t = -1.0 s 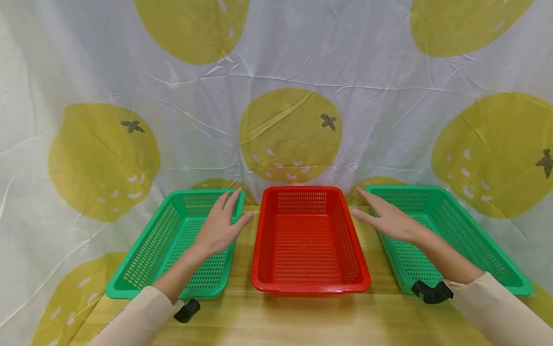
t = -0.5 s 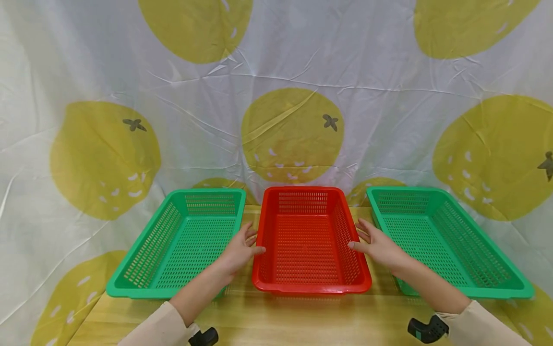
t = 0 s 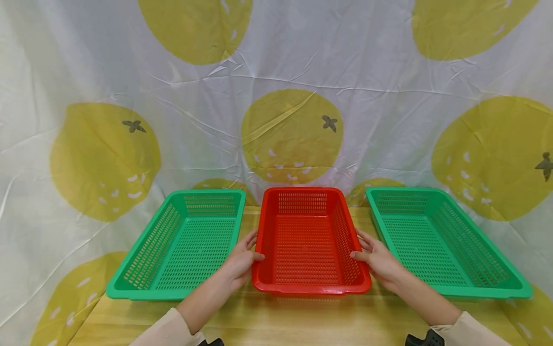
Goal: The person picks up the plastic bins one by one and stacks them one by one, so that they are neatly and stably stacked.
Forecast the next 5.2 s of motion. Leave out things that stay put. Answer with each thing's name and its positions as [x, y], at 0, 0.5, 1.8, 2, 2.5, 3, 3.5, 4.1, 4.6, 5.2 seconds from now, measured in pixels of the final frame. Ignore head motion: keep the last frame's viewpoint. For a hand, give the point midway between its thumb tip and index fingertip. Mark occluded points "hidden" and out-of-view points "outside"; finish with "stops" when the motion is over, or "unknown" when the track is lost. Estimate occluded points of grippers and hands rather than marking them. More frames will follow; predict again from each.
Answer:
red plastic basket: [307, 242] [306, 236] [270, 214] [256, 213] [222, 211] [198, 214] [183, 226] [186, 241] stops
green plastic basket: [189, 246] [189, 246] [189, 246] [189, 246] [189, 246] [189, 246] [189, 246] [189, 246] [189, 246] [174, 297]
left hand: [256, 244] [252, 235] [207, 206] [194, 204] [160, 202] [133, 205] [115, 220] [130, 240] [131, 242] [130, 245]
right hand: [348, 242] [349, 232] [318, 207] [304, 204] [270, 202] [241, 207] [221, 222] [221, 239] stops

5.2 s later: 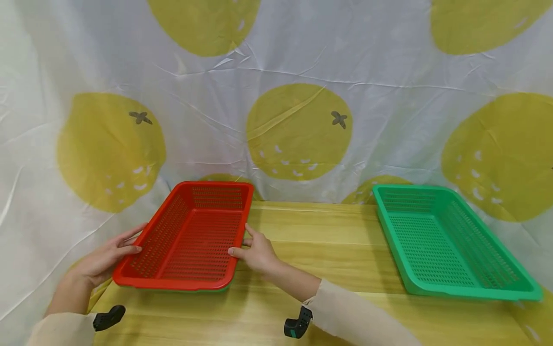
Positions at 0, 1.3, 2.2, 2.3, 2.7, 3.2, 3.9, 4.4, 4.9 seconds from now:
red plastic basket: [196, 237] [291, 236] [301, 239] stops
green plastic basket: [183, 290] [289, 289] [301, 293] stops
left hand: [138, 238] [236, 235] [249, 239] [249, 238] [250, 238] [251, 229] [284, 208] [328, 199] [376, 207]
right hand: [231, 237] [333, 237] [344, 239] [344, 238] [344, 238] [351, 235] [384, 217] [423, 197] [455, 196]

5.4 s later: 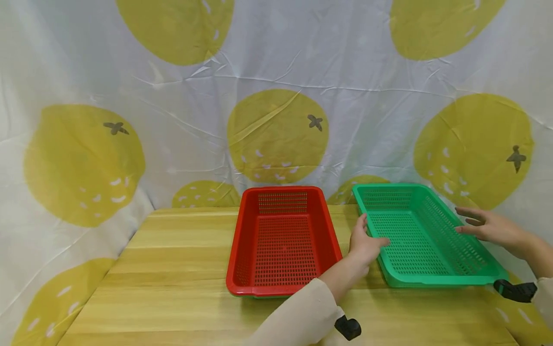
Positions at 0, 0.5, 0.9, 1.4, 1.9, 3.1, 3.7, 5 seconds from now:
green plastic basket: [416, 235] [415, 235] [417, 235] [419, 230] [417, 217] [377, 204] [350, 206] [287, 216]
left hand: [374, 227] [378, 245] [378, 245] [380, 242] [377, 227] [329, 206] [295, 209] [232, 226]
right hand: [450, 216] [460, 228] [462, 232] [465, 225] [467, 212] [426, 198] [396, 200] [337, 212]

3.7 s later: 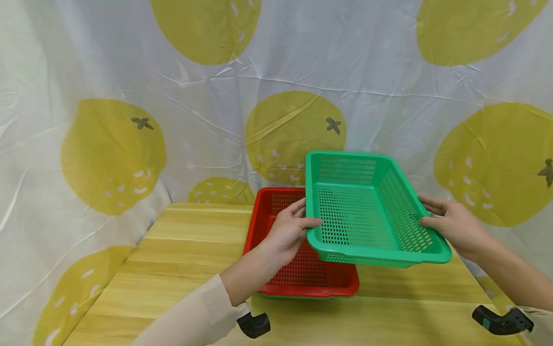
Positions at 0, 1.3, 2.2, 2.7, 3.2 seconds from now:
green plastic basket: [366, 210] [303, 216] [300, 230] [299, 234] [298, 238]
left hand: [310, 209] [248, 222] [246, 233] [244, 238] [244, 245]
right hand: [414, 207] [352, 215] [344, 229] [341, 232] [341, 237]

